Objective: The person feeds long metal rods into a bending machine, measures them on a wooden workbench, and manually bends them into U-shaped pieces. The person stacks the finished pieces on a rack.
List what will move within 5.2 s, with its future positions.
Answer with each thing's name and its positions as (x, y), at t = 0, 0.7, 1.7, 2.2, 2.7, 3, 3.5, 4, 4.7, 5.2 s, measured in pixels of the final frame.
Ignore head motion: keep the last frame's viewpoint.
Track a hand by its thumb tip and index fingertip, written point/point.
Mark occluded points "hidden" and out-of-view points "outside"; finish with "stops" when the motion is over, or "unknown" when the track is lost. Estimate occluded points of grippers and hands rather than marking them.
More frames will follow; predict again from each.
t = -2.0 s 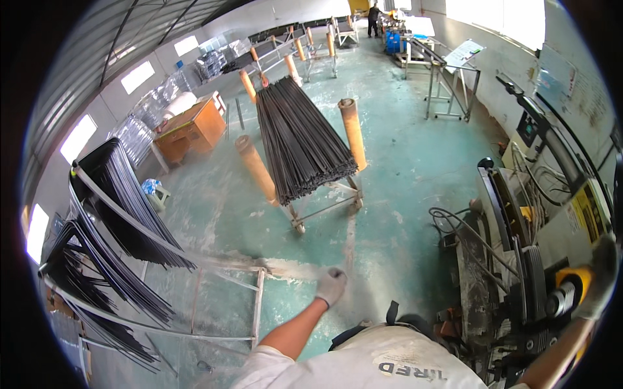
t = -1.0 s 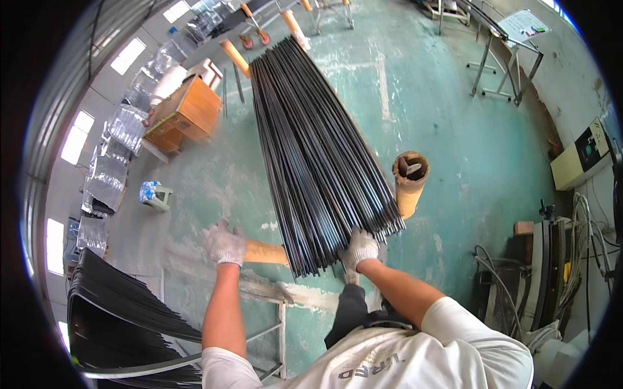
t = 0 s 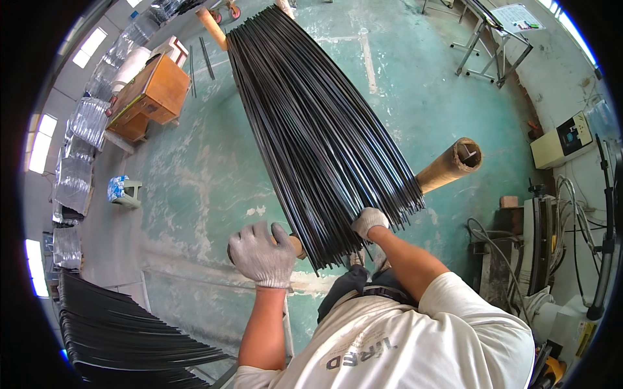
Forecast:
bundle of black metal rods: hidden (342, 125) (409, 253) (484, 359) (522, 367) (531, 364) (535, 364) (532, 368) (526, 375) (523, 382)
left hand: (272, 225)/(264, 228) (308, 229)/(304, 224) (413, 214)/(419, 221) (522, 336)/(523, 329) (567, 277)/(563, 281) (570, 277)/(565, 285) (567, 281)/(565, 283) (566, 310)/(563, 315) (565, 293)/(561, 296) (564, 299)/(560, 302)
right hand: (356, 225)/(363, 221) (378, 210)/(392, 234) (451, 377)/(455, 377) (466, 385)/(469, 381) outside outside outside outside outside outside

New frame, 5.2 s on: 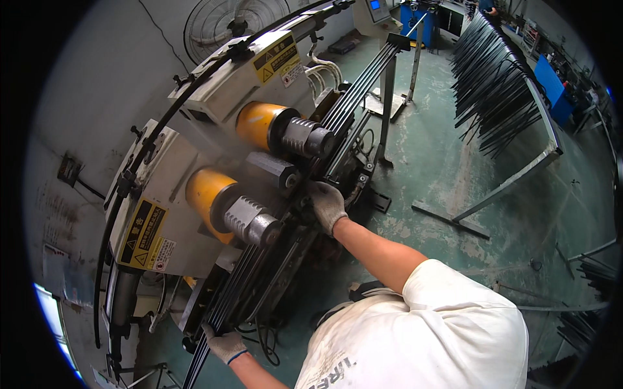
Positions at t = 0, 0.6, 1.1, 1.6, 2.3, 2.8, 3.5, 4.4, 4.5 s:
bundle of black metal rods: (284, 202) (283, 206) (293, 213) (244, 253) (191, 339) (198, 296) (290, 188) stops
left hand: (200, 322)/(206, 314) (190, 343)/(192, 335) (204, 327)/(207, 316) (191, 367)/(190, 355) outside outside (269, 347)/(261, 340) (202, 358)/(198, 342) (199, 360)/(192, 343)
right hand: (307, 182)/(305, 188) (295, 180)/(290, 181) (307, 173)/(302, 178) (381, 223)/(381, 226) (378, 269)/(377, 273) (351, 277)/(353, 278) (362, 244)/(368, 247) (373, 107)/(377, 96) (365, 98)/(369, 85)

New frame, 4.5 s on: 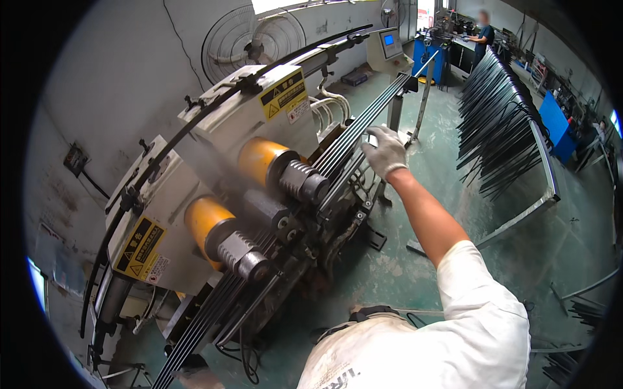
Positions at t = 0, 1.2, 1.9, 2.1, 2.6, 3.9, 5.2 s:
bundle of black metal rods: (282, 224) (293, 238) (296, 242) (296, 240) (296, 240) (288, 242) (379, 337)
left hand: (180, 370)/(175, 353) (108, 173)/(104, 155) (121, 165)/(110, 150) (121, 165)/(108, 150) (120, 165)/(107, 150) (110, 199)/(111, 197) outside
right hand: (365, 143)/(371, 130) (278, 18)/(275, 23) (237, 26)/(243, 30) (237, 27)/(242, 30) (237, 25)/(241, 31) (236, 44)/(240, 52) (307, 208)/(291, 187)

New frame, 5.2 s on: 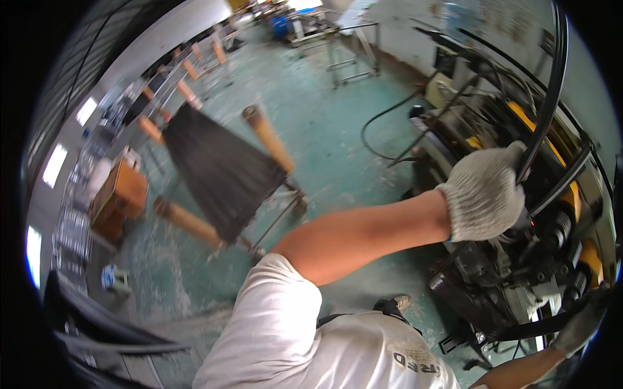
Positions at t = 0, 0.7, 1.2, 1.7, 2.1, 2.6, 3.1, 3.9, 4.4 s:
bundle of black metal rods: (496, 326) (182, 268) (138, 247) (122, 236) (126, 209) (128, 177) (132, 168) (158, 156) (160, 149)
left hand: (513, 185)/(513, 172) (157, 227)/(159, 224) (106, 236)/(106, 235) (100, 217)/(100, 216) (116, 189)/(116, 188) (125, 160)/(125, 158) (142, 151)/(143, 150) (164, 143)/(166, 143) (165, 139)/(165, 139)
right hand: (590, 290)/(595, 281) (260, 197)/(263, 195) (153, 197)/(159, 196) (136, 200)/(139, 198) (148, 180)/(151, 181) (152, 149)/(154, 152) (159, 127)/(159, 132) (200, 123)/(201, 130) (185, 137)/(190, 137)

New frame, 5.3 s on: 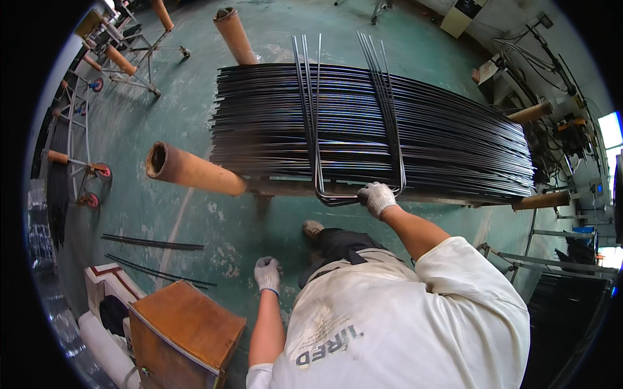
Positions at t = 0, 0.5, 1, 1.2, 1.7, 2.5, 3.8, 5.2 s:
bundle of black metal rods: (358, 197) (345, 194) (345, 194) (345, 194) hidden hidden hidden hidden
single U-shaped black metal rod: hidden (355, 177) (218, 100) (136, 311) (191, 371) (187, 353) (177, 364) (187, 346)
left hand: (274, 258)/(272, 257) (246, 229)/(246, 226) (148, 277)/(158, 261) (119, 345)/(117, 328) (195, 388)/(189, 388) (201, 362)/(201, 363) (173, 370)/(175, 368) (204, 352)/(203, 351)
right hand: (363, 200)/(362, 195) (375, 124)/(371, 119) (229, 110)/(214, 102) (144, 272)/(131, 275) (172, 343)/(168, 348) (177, 347)/(178, 347) (163, 357)/(163, 354) (171, 338)/(169, 338)

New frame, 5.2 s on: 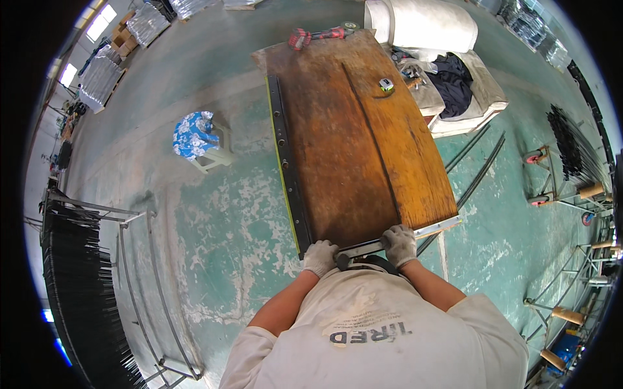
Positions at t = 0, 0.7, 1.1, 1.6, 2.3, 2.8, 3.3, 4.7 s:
single U-shaped black metal rod: (358, 245) (356, 246) (355, 245) (354, 244) (357, 243) (364, 240) (344, 237) (350, 156)
left hand: (333, 256)/(335, 251) (332, 261)/(332, 254) (335, 261)/(332, 255) (335, 259)/(333, 255) (329, 255)/(330, 252) (314, 244)/(312, 240) (285, 239)/(285, 236) (257, 98)/(265, 87)
right hand: (383, 237)/(385, 235) (379, 240)/(382, 239) (380, 239)/(384, 237) (382, 240)/(386, 236) (395, 227)/(400, 220) (401, 223)/(402, 213) (362, 236)/(370, 222) (384, 86)/(398, 92)

